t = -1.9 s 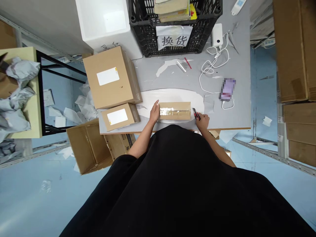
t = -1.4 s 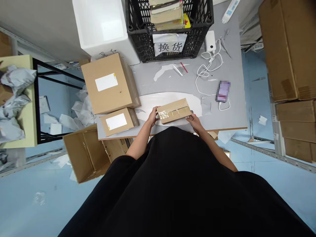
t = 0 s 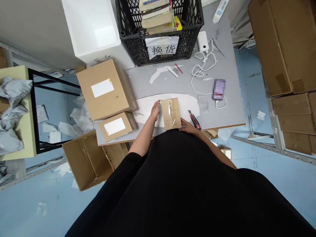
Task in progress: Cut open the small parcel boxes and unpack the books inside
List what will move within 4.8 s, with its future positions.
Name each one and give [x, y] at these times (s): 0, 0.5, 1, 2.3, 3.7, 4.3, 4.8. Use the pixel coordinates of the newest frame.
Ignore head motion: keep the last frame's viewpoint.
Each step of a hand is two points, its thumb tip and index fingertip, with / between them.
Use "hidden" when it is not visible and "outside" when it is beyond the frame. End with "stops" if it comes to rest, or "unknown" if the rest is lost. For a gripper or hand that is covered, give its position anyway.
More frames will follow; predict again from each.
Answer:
red and black utility knife: [195, 120] [195, 120] hidden [192, 118] [192, 116] [193, 121] [193, 127]
left hand: [159, 103]/[161, 101] [158, 104]/[160, 106] [154, 115]/[156, 115] [177, 123]/[170, 109] stops
right hand: [180, 131]/[178, 117] [181, 126]/[179, 119] [184, 104]/[182, 99] [192, 121]/[194, 118] [194, 119]/[193, 113] [194, 123]/[193, 116] [193, 127]/[192, 121]

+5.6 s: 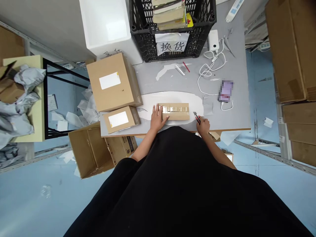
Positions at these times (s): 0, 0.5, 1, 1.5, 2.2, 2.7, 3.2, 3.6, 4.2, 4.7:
red and black utility knife: [197, 119] [203, 123] [203, 123] [203, 123] hidden hidden hidden [197, 119] [201, 112] [175, 116]
left hand: [169, 117]/[163, 106] [160, 115]/[160, 108] [160, 113]/[164, 117] [161, 121]/[163, 116] [160, 113]/[160, 117] [159, 109]/[162, 116] unknown
right hand: [198, 123]/[200, 117] [187, 116]/[185, 112] [191, 108]/[191, 117] unknown

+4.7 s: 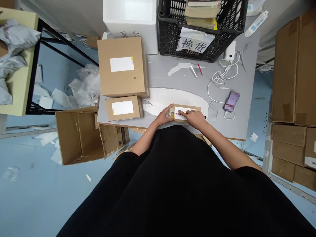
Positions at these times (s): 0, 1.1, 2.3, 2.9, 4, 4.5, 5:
red and black utility knife: [188, 115] [202, 115] [212, 125] [218, 131] [222, 131] [222, 136] [215, 125]
left hand: [175, 120]/[174, 104] [174, 120]/[174, 104] [175, 121]/[176, 104] [191, 128]/[192, 110] [197, 127]/[196, 109] [197, 127]/[196, 109] [195, 122]/[190, 107]
right hand: [188, 117]/[180, 111] [203, 118]/[193, 113] [214, 129]/[205, 121] [211, 128]/[209, 121] [210, 130]/[206, 123] [210, 134]/[206, 126] [208, 126]/[208, 124]

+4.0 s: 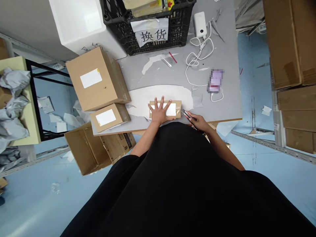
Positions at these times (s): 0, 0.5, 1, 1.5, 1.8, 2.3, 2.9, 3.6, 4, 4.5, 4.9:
small taped cardboard parcel box: [166, 110] [166, 109] [167, 109] [167, 109] [166, 109] [164, 104] [163, 107] [163, 106] [167, 103] [161, 104] [163, 107]
red and black utility knife: [191, 119] [191, 124] [194, 113] [189, 111] [186, 114] stops
left hand: [176, 119]/[171, 101] [176, 119]/[171, 101] [171, 115]/[164, 100] [145, 102]/[149, 99] [148, 98]/[155, 99] [150, 108]/[152, 109] [155, 115]/[154, 116] [151, 88]/[158, 91] [150, 96]/[154, 98] [145, 111]/[147, 110] [145, 112]/[148, 111]
right hand: [188, 119]/[186, 112] [190, 123]/[187, 116] [194, 114]/[195, 112] [192, 112]/[190, 107] [174, 120]/[178, 107] [173, 105]/[176, 93] [168, 102]/[167, 92] [166, 124]/[169, 108] [178, 112]/[179, 105] [174, 100]/[173, 95] [181, 107]/[179, 104]

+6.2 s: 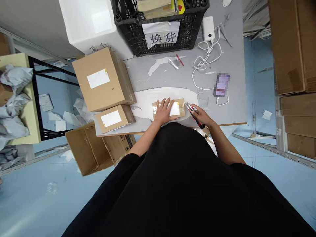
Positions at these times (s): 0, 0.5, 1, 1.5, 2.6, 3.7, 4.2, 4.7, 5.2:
red and black utility knife: [196, 116] [194, 117] [196, 126] [191, 114] hidden hidden hidden hidden hidden
right hand: [190, 111]/[188, 105] [190, 114]/[188, 109] [193, 121]/[191, 116] [192, 115]/[193, 114] [179, 110]/[180, 99] [181, 98]/[182, 102] [178, 114]/[178, 108] [181, 117]/[180, 112] [184, 121]/[177, 117]

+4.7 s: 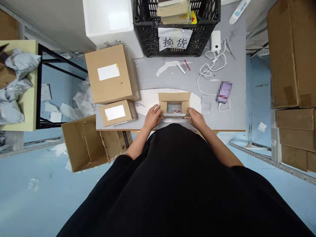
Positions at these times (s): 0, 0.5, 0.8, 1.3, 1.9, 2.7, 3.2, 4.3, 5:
left hand: [162, 118]/[163, 114] [159, 120]/[165, 116] [164, 125]/[165, 115] [162, 118]/[166, 117] [169, 108]/[163, 101] [155, 108]/[155, 109] [158, 109]/[158, 108] [170, 107]/[165, 105] [172, 110]/[171, 106]
right hand: [185, 118]/[184, 112] [188, 122]/[181, 117] [182, 127]/[179, 117] [183, 119]/[178, 119] [178, 109]/[184, 103] [195, 109]/[195, 108] unknown

